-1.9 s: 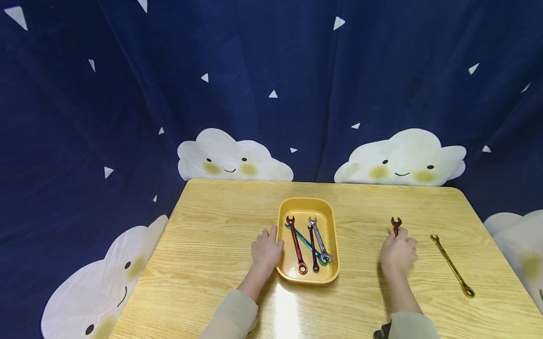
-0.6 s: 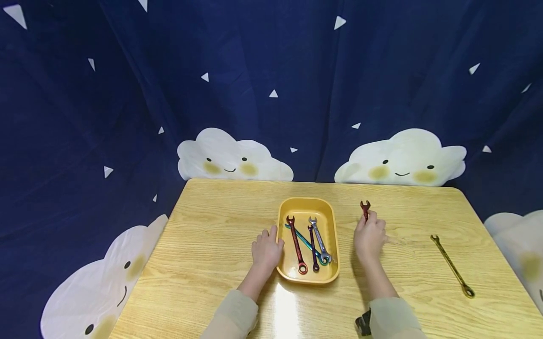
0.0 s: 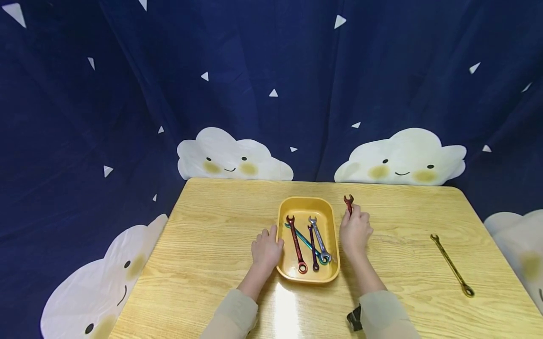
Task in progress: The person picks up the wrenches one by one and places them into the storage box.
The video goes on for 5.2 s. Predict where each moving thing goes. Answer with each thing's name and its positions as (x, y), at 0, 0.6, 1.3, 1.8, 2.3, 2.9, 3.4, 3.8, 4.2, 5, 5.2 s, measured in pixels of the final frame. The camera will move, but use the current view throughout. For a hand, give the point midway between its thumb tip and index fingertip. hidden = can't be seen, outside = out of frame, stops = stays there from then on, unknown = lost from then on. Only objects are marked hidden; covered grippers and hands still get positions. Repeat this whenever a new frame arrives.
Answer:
dark red wrench: (354, 226) (343, 222) (328, 220) (319, 224) (313, 230) (309, 234) (308, 238) (307, 241) (307, 243) (307, 247) (307, 247)
right hand: (351, 208) (340, 203) (325, 202) (316, 207) (310, 212) (306, 217) (305, 220) (305, 223) (305, 224) (305, 229) (305, 230)

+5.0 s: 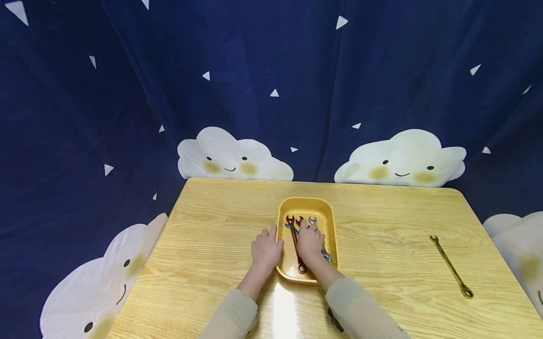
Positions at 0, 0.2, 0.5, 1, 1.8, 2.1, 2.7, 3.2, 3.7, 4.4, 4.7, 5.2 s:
right hand: (304, 229) (305, 230) (306, 230) (305, 231) (305, 231) (305, 229) (310, 225) (323, 221) (343, 220) (377, 223) (391, 224) (411, 229)

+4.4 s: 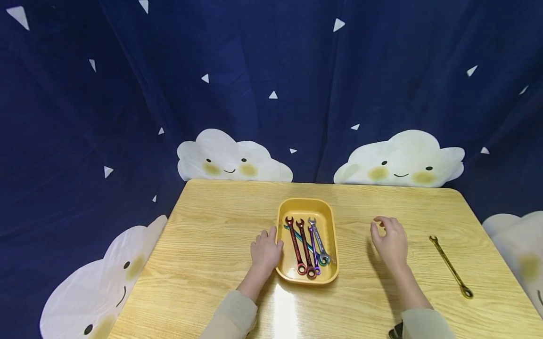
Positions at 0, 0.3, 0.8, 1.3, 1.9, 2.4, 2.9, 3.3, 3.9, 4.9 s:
right hand: (376, 223) (390, 224) (410, 229) (431, 234) (442, 242) (443, 246) (445, 248) stops

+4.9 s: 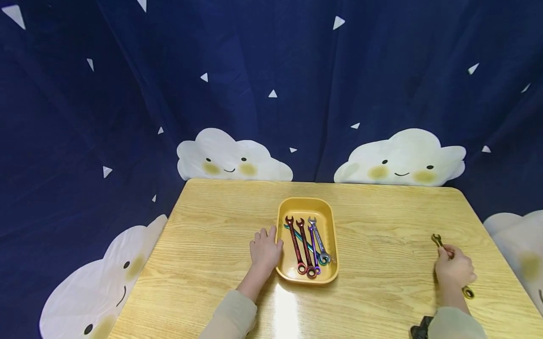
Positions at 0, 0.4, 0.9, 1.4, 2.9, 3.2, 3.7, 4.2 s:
gold wrench: (452, 266) (453, 265) (446, 255) (437, 246) (390, 226) (380, 223) (363, 220) (351, 218)
right hand: (448, 246) (449, 246) (440, 237) (430, 229) (381, 209) (370, 207) (353, 204) (341, 203)

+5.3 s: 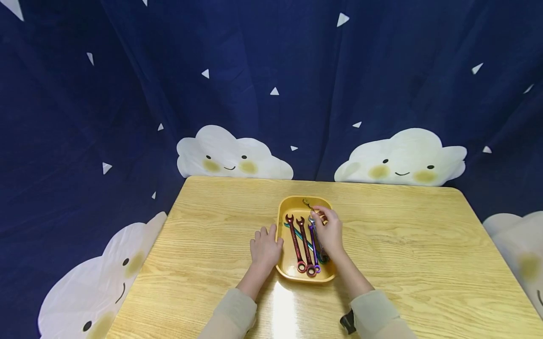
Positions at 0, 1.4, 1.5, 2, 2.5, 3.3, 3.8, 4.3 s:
gold wrench: (325, 226) (309, 240) (309, 241) (308, 244) (307, 248) (306, 251) stops
right hand: (315, 210) (297, 225) (297, 225) (296, 230) (295, 233) (294, 237) stops

